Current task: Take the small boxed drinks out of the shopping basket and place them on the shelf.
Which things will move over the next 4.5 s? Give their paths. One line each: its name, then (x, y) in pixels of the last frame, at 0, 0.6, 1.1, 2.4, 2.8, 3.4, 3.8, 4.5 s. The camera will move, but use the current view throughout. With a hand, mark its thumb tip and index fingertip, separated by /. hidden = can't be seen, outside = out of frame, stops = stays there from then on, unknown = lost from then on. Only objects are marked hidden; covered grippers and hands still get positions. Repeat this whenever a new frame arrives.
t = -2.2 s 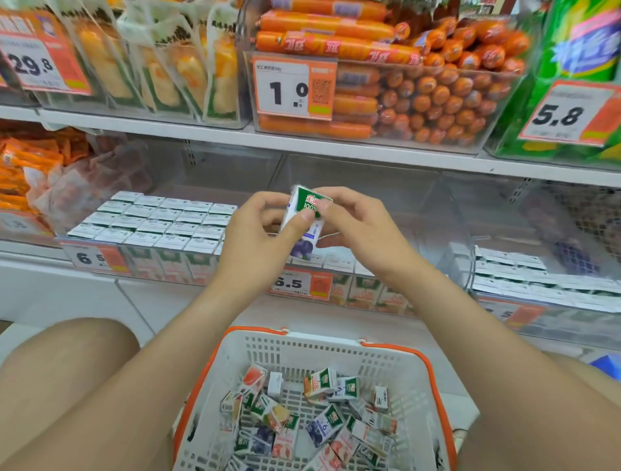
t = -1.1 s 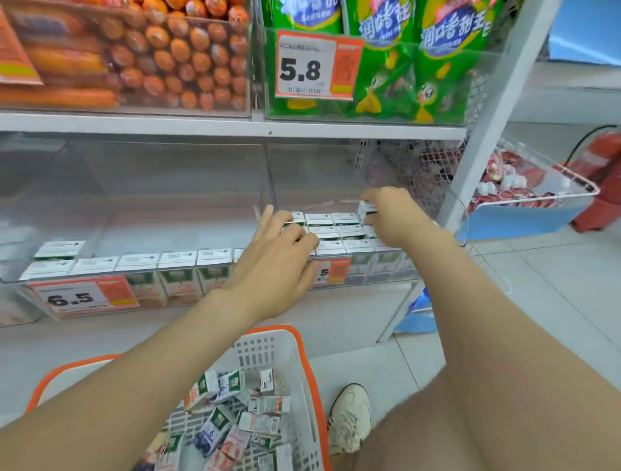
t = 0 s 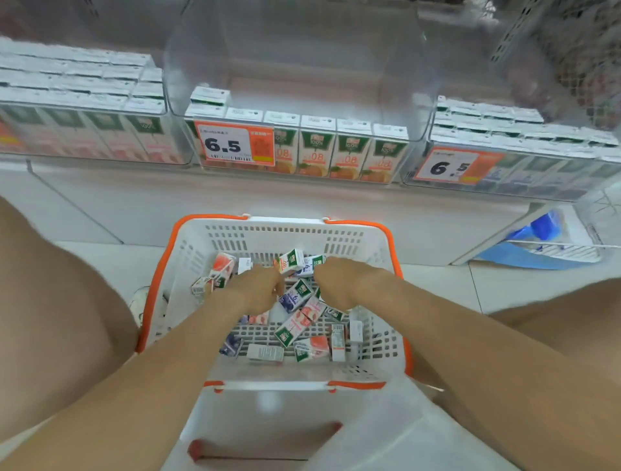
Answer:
blueberry juice carton: (296, 295) (296, 295) (287, 303) (308, 119) (292, 75) (302, 79) (331, 54) (594, 66)
orange-label juice carton: (241, 295) (235, 297) (231, 299) (255, 100) (244, 51) (252, 109) (250, 107) (246, 105)
left hand: (269, 290)/(280, 293) (234, 308)/(248, 280) (224, 320)/(241, 296) (258, 108)/(261, 74) (251, 18)/(246, 7) (249, 96)/(253, 94) (321, 64)/(335, 46) (521, 126)/(503, 106)
right hand: (335, 282)/(334, 292) (311, 306)/(292, 277) (312, 304)/(290, 284) (298, 47)/(297, 60) (285, 26)/(299, 18) (312, 68)/(307, 39) (353, 3)/(345, 13) (609, 78)/(615, 30)

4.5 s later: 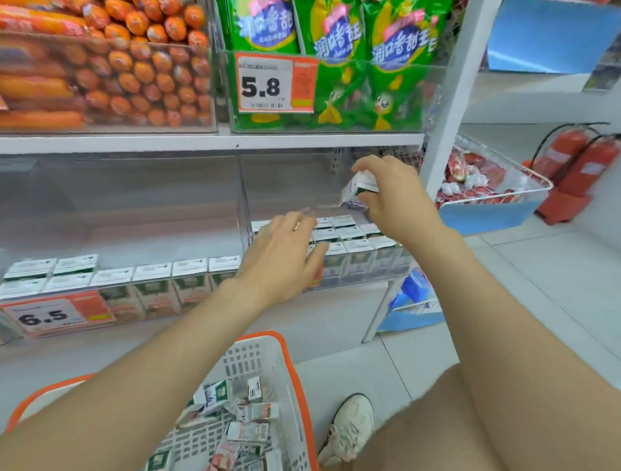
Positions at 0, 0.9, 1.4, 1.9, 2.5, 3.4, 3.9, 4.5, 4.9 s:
blueberry juice carton: (359, 190) (364, 220) stops
blueberry juice carton: (215, 395) (215, 395) (215, 395) (215, 395) (212, 400) (112, 380) (67, 268) (55, 257) (102, 245)
orange-label juice carton: hidden hidden hidden hidden (242, 393) (104, 342) (85, 253) (112, 254) (112, 258)
left hand: (322, 241)/(311, 225) (267, 280)/(265, 278) (177, 449)/(177, 456) (187, 420)/(220, 379) (187, 422)/(219, 387) (105, 371)/(114, 345) (53, 229)/(38, 226) (22, 252)/(28, 221) (68, 242)/(59, 214)
right hand: (370, 197)/(359, 169) (302, 233)/(294, 233) (236, 399)/(237, 405) (266, 418)/(236, 397) (239, 401)/(238, 380) (70, 378)/(106, 341) (75, 237)/(94, 222) (113, 251)/(117, 240) (120, 219)/(110, 204)

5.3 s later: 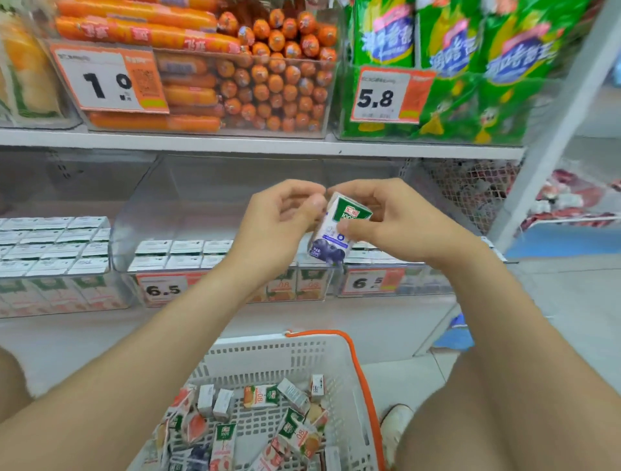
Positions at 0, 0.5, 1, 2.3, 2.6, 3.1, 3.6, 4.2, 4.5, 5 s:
blueberry juice carton: (339, 229) (467, 207) (469, 219) hidden hidden hidden hidden hidden hidden hidden
blueberry juice carton: (192, 458) (192, 458) (192, 458) (192, 458) (189, 464) outside (223, 415) (209, 359) (191, 317) (183, 229)
orange-label juice carton: (299, 432) (299, 432) (299, 432) (299, 432) (299, 432) (295, 420) (266, 403) (258, 334) (252, 300) (257, 202)
left hand: (315, 201)/(321, 193) (425, 259)/(413, 239) (420, 269)/(408, 245) outside/(260, 469) outside/(224, 432) outside/(202, 454) (229, 408)/(227, 409) (215, 368)/(226, 341) (204, 311)/(196, 288) (188, 220)/(169, 208)
right hand: (339, 225)/(329, 200) (480, 215)/(479, 191) (493, 224)/(481, 212) (331, 453)/(326, 463) (318, 443)/(299, 428) (310, 448)/(290, 422) (262, 430)/(265, 411) (242, 316)/(259, 304) (249, 268)/(257, 276) (263, 200)/(263, 175)

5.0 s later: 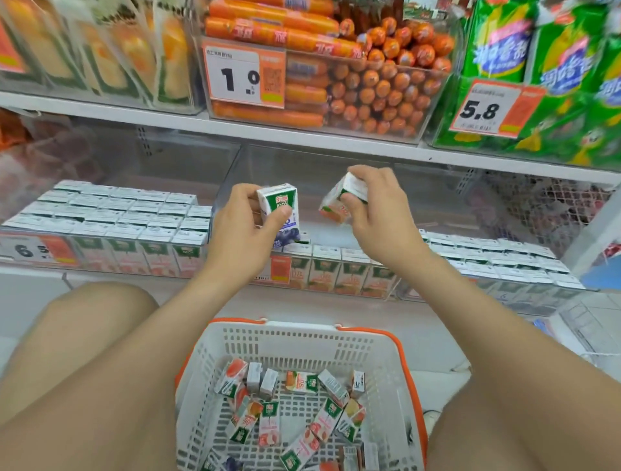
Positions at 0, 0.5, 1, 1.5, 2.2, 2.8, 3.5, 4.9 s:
blueberry juice carton: (280, 216) (294, 224) (376, 229) (441, 207) (414, 225) (430, 235) hidden hidden
orange-label juice carton: (343, 198) (321, 237) stops
pink peach juice carton: (269, 424) (269, 424) (269, 424) (269, 424) (269, 424) (269, 424) (273, 426) (299, 402)
left hand: (283, 208)/(266, 195) (292, 215)/(290, 201) (371, 219)/(373, 201) (438, 267)/(413, 218) (434, 267)/(412, 218) (335, 350)/(341, 349) (264, 441)/(281, 409) (297, 391)/(293, 377)
right hand: (350, 197)/(351, 173) (326, 234)/(319, 230) (376, 208)/(366, 211) (446, 209)/(447, 191) (421, 226)/(406, 221) (375, 361)/(385, 373) (352, 417)/(344, 419) (322, 385)/(318, 358)

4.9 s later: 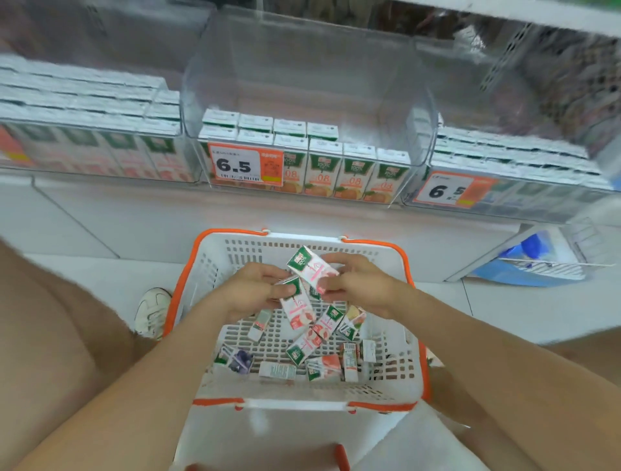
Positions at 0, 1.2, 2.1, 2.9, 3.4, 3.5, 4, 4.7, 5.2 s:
pink peach juice carton: (296, 304) (96, 14) (98, 75) hidden hidden hidden hidden hidden hidden
pink peach juice carton: (313, 269) (190, 38) (133, 34) (16, 44) (17, 50) stops
pink peach juice carton: (278, 370) (278, 370) (278, 370) (278, 370) (278, 370) (278, 370) (278, 370) (262, 368) (267, 335)
blueberry juice carton: (234, 358) (234, 358) (234, 358) (234, 358) (234, 358) (234, 358) (234, 358) (238, 374) (232, 373)
left hand: (294, 294)/(290, 282) (76, 9)/outside (110, 70)/(103, 54) (27, 74)/(8, 65) (29, 77)/(29, 83) (35, 97)/(44, 113) (211, 268)/(208, 278) (223, 360)/(226, 358) (216, 357)/(228, 344)
right hand: (319, 288)/(316, 264) (164, 44)/(177, 0) (155, 64)/outside (1, 41)/(23, 53) (34, 17)/(20, 20) (48, 50)/(43, 66) (255, 273)/(255, 281) (267, 366)/(266, 360) (269, 335)/(271, 325)

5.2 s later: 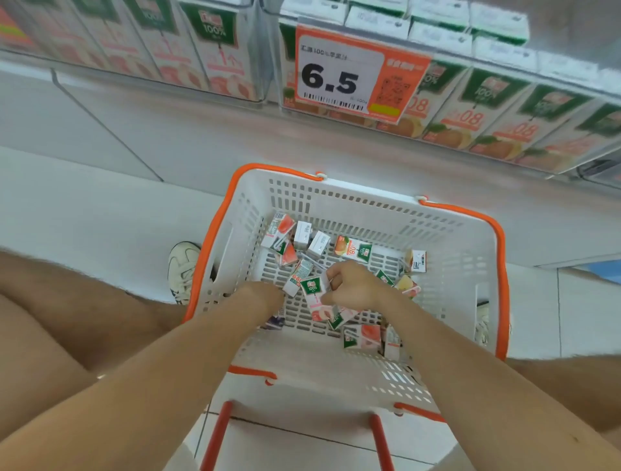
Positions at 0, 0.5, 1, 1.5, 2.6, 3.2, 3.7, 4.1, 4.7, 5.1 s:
pink peach juice carton: (316, 296) (355, 265) hidden hidden outside outside hidden hidden hidden hidden
blueberry juice carton: (272, 318) (295, 287) (309, 83) hidden outside outside hidden hidden outside outside
left hand: (261, 311)/(274, 297) (295, 267)/(299, 252) (338, 40)/(345, 74) (389, 4)/outside outside outside outside outside outside outside
right hand: (322, 303)/(325, 291) (351, 246)/(350, 218) (394, 68)/(399, 16) outside outside outside outside outside outside outside

